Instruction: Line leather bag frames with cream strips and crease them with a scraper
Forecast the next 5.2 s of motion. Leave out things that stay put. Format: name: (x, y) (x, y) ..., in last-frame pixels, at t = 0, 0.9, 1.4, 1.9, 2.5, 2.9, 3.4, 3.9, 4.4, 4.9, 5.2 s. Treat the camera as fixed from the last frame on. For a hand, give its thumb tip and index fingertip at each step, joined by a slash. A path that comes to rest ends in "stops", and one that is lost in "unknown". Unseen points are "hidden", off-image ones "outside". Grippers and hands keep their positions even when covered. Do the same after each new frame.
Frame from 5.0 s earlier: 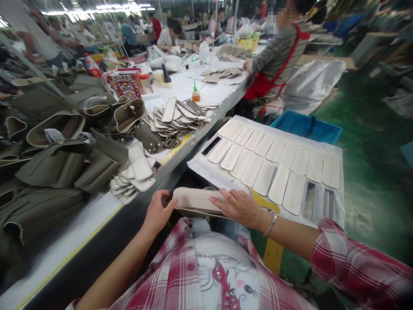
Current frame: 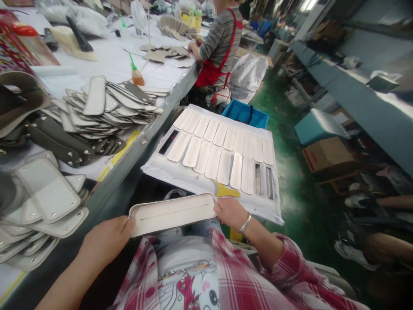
cream lining strip: (173, 214) (181, 212) (181, 210) (182, 211) (182, 210) (181, 209) (183, 210) (184, 210) (168, 215) stops
olive leather bag frame: (173, 219) (181, 215) (181, 215) (182, 216) (183, 222) (182, 219) (183, 214) (184, 216) (168, 217) stops
left hand: (136, 219)/(128, 233) (132, 218)/(128, 229) (126, 211)/(135, 230) (135, 219)/(130, 233) (136, 217)/(129, 233) (130, 218)/(127, 233) (138, 214)/(129, 229) (138, 213)/(128, 231) (205, 232)/(211, 212) stops

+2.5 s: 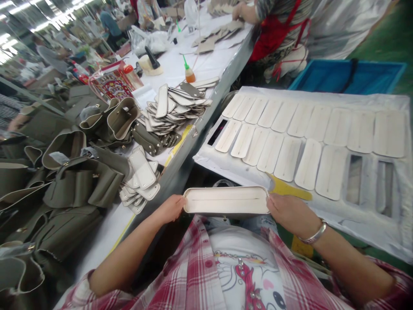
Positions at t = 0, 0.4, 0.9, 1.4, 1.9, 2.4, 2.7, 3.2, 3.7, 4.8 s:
cream lining strip: (226, 201) (226, 200) (227, 201) (228, 201) (212, 203) (214, 204) (212, 203) (214, 202) (221, 199) (220, 202)
olive leather bag frame: (226, 212) (226, 209) (227, 205) (228, 207) (212, 204) (214, 205) (212, 204) (214, 204) (221, 202) (219, 193)
left hand: (188, 199)/(183, 209) (183, 198)/(182, 209) (189, 197)/(183, 207) (189, 195)/(183, 208) (250, 228)/(259, 209) (252, 230)/(257, 213) (253, 230)/(257, 212) (252, 229)/(257, 210) (193, 195)/(194, 193) unknown
right hand: (271, 204)/(273, 208) (271, 205)/(272, 207) (270, 205)/(273, 209) (268, 200)/(272, 210) (268, 199)/(272, 209) (266, 199)/(273, 211) (269, 195)/(271, 207) (262, 196)/(269, 203) (256, 198)/(264, 206) (257, 195)/(268, 203)

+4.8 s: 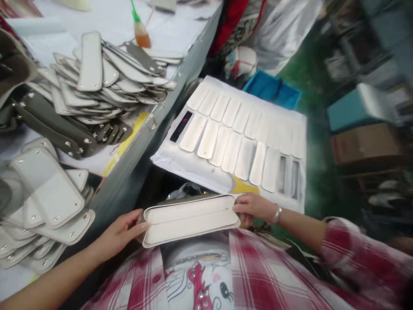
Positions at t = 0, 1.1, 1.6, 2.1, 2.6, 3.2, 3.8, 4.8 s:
cream lining strip: (191, 220) (208, 228) (203, 227) (193, 227) (192, 227) (209, 229) (188, 232) (189, 223)
olive leather bag frame: (190, 207) (208, 230) (203, 229) (194, 236) (193, 238) (211, 212) (192, 216) (190, 210)
right hand: (232, 208)/(241, 213) (231, 208)/(230, 209) (215, 211)/(207, 205) (188, 212)/(180, 208) (159, 219)/(157, 215) (230, 216)/(222, 202) (240, 235)/(237, 235) (225, 225)/(218, 239)

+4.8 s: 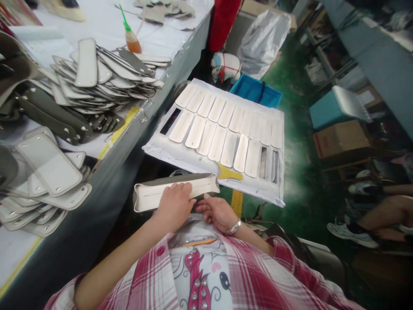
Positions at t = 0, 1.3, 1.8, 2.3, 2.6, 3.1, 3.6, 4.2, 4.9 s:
cream lining strip: (173, 191) (171, 189) (169, 188) (164, 189) (164, 187) (172, 192) (174, 194) (182, 189) (176, 191)
olive leather bag frame: (174, 181) (171, 179) (170, 198) (166, 199) (164, 197) (175, 203) (177, 203) (183, 201) (179, 200)
yellow plastic scraper: (229, 174) (229, 174) (229, 174) (229, 174) (229, 174) (229, 174) (225, 172) (228, 172) (229, 183)
left hand: (192, 197)/(189, 197) (147, 205)/(147, 206) (144, 204)/(143, 207) (130, 206)/(132, 209) (125, 203)/(125, 192) (146, 205)/(133, 186) (150, 203)/(135, 187) (148, 205)/(135, 186) (186, 169)/(194, 171)
right hand: (204, 194)/(198, 204) (175, 196)/(166, 210) (159, 197)/(153, 214) (144, 198)/(139, 217) (132, 198)/(127, 221) (226, 196)/(221, 202) (229, 181)/(228, 169) (229, 179)/(227, 172) (225, 178)/(225, 183)

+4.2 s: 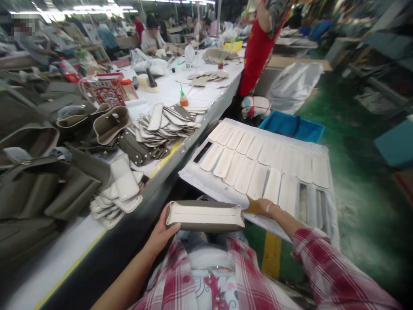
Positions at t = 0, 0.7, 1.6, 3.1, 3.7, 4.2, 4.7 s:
cream lining strip: (205, 214) (201, 214) (195, 215) (204, 217) (202, 215) (203, 218) (194, 215)
olive leather bag frame: (205, 226) (202, 223) (196, 208) (206, 224) (202, 224) (203, 228) (198, 208)
yellow plastic scraper: (254, 207) (253, 215) (247, 201) (250, 207) (260, 211) (261, 220) (259, 246)
left hand: (177, 222)/(168, 204) (212, 195)/(218, 199) (228, 190)/(233, 210) (232, 205)/(236, 214) (233, 197)/(232, 208) (239, 213)/(239, 209) (241, 234)/(240, 203)
right hand: (254, 214)/(252, 207) (248, 211)/(249, 217) (229, 192)/(235, 201) (228, 200)/(233, 209) (246, 196)/(250, 206) (240, 206)/(244, 212) (255, 252)/(253, 262)

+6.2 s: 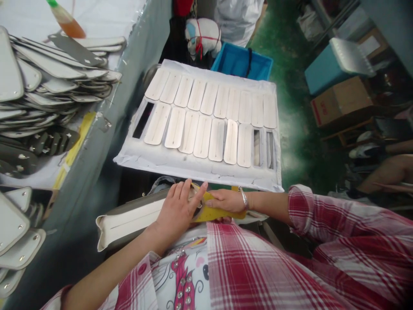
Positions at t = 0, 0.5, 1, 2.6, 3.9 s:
cream lining strip: (146, 218) (140, 216) (139, 213) (140, 214) (148, 214)
olive leather bag frame: (143, 206) (139, 203) (140, 198) (141, 227) (148, 227)
yellow plastic scraper: (214, 211) (211, 209) (205, 204) (197, 176) hidden
left hand: (197, 213)/(204, 185) (201, 218)/(197, 181) (202, 211)/(197, 178) (194, 214)/(191, 188) (196, 216)/(189, 187)
right hand: (203, 204)/(205, 208) (203, 202)/(204, 209) (202, 199)/(200, 204) (192, 177)/(193, 174) unknown

